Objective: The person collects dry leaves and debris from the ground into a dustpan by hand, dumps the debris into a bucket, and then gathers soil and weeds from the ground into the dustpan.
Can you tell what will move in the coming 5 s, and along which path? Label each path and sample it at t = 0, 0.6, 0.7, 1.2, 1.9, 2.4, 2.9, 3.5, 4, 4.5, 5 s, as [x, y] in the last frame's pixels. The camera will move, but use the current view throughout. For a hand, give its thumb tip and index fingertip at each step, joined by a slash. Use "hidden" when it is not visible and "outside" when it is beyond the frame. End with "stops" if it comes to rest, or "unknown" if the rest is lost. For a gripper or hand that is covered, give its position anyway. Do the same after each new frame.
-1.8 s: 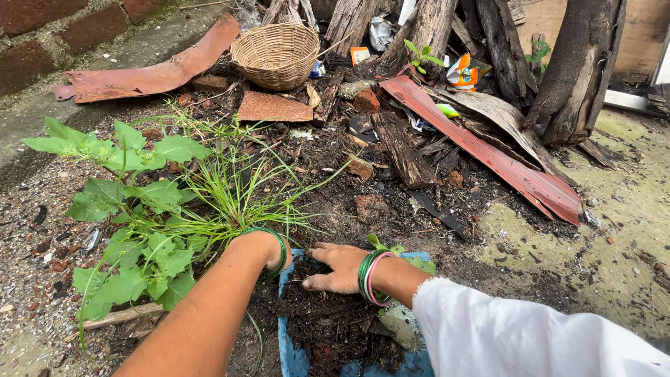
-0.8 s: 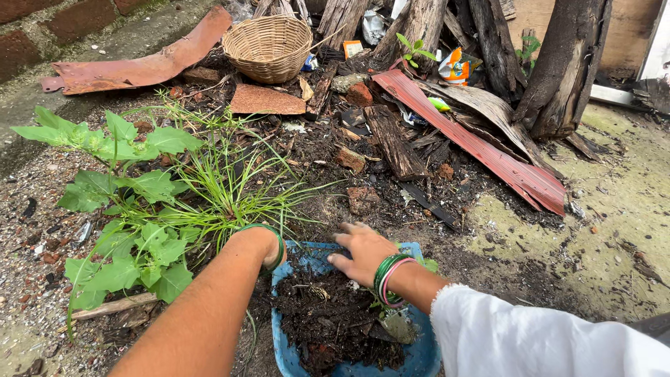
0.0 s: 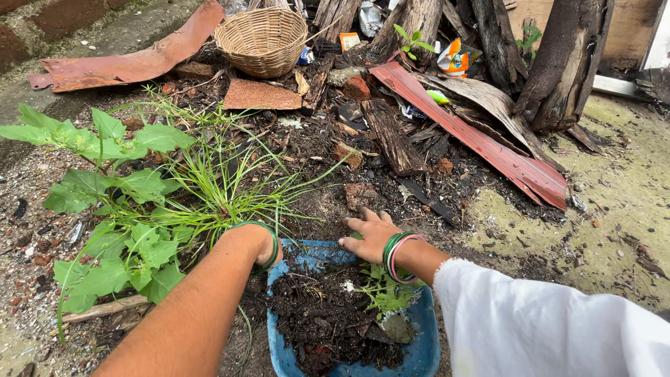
pile of dark soil: [322, 319] [322, 319] [322, 319] [316, 324] [318, 335] stops
right hand: [340, 243]/[348, 224] [335, 256]/[356, 246] [331, 256]/[348, 239] [312, 278]/[331, 259] [332, 254]/[355, 252] [288, 284]/[296, 248] [282, 284]/[284, 257] [311, 277]/[319, 256] [392, 238]/[407, 209] [454, 252]/[485, 242] [457, 256]/[488, 245]

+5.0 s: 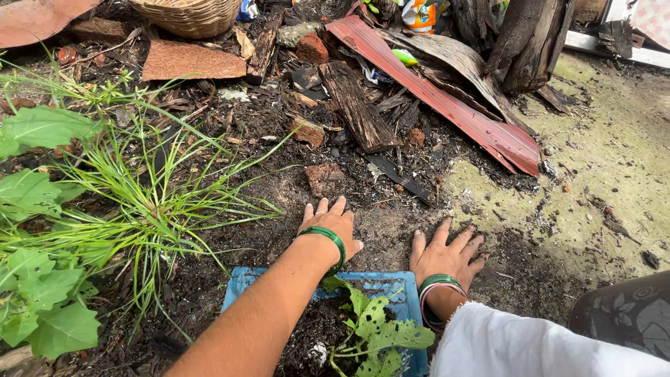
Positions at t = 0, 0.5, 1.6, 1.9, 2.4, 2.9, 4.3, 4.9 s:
long red ribbed strip: [435, 99] [435, 99] [435, 99] [427, 103] [431, 101] [417, 110] [430, 105] [449, 108]
left hand: [359, 245]/[348, 215] [373, 252]/[360, 219] [352, 243]/[336, 216] [343, 241]/[326, 214] [341, 247]/[325, 218] [346, 240]/[327, 217] [345, 210]/[326, 202] [369, 199]/[350, 197]
right hand: [419, 235]/[450, 221] [415, 233]/[448, 220] [450, 173]/[479, 169] [431, 183]/[452, 175] [459, 180]/[478, 159] [451, 183]/[453, 167] [461, 152]/[462, 145] [501, 202]/[502, 195]

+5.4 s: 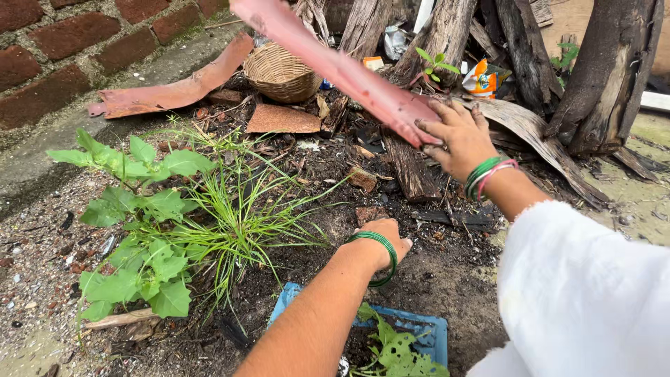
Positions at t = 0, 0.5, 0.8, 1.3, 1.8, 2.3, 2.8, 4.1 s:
long red ribbed strip: [343, 73] [341, 97] stops
flat black strip: [452, 218] [452, 218] [452, 218] [452, 218] [452, 218] [461, 201] [457, 205] [457, 205]
left hand: [410, 242]/[392, 236] [416, 238]/[400, 228] [421, 238]/[408, 223] [413, 235]/[400, 219] [460, 229]/[445, 212] [463, 232]/[447, 215] [460, 230]/[444, 214] [441, 230]/[426, 219]
right hand: [431, 152]/[425, 121] [534, 233]/[565, 226] [557, 227]/[606, 230] [531, 225]/[548, 215] [506, 221]/[518, 213] [491, 212]/[512, 204] [502, 255]/[514, 243] [464, 276]/[475, 262]

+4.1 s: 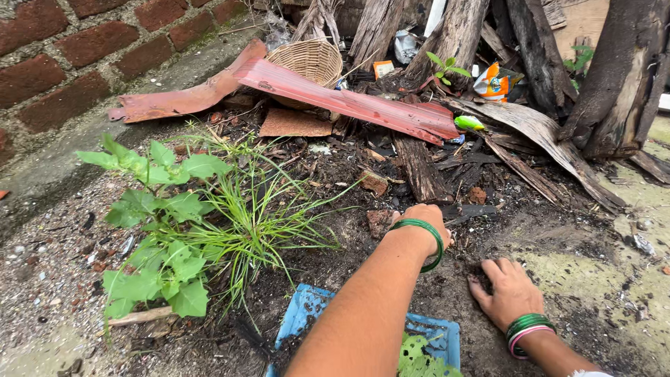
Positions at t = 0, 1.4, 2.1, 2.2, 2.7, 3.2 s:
blue plastic dustpan: [366, 346] [366, 346] [366, 346] [366, 346] [369, 368] [375, 357]
pile of dark soil: [288, 354] [288, 354] [288, 354] [288, 354] [335, 361] [336, 353]
left hand: [448, 236]/[432, 225] [411, 227]/[394, 222] [350, 258]/[335, 231] [339, 265]/[324, 241] [326, 279]/[318, 273] [322, 276]/[318, 270]
right hand: [471, 284]/[483, 269] [381, 292]/[396, 292] [400, 311]/[407, 272] [404, 312]/[414, 280] [423, 324]/[427, 305] [449, 318]/[448, 306]

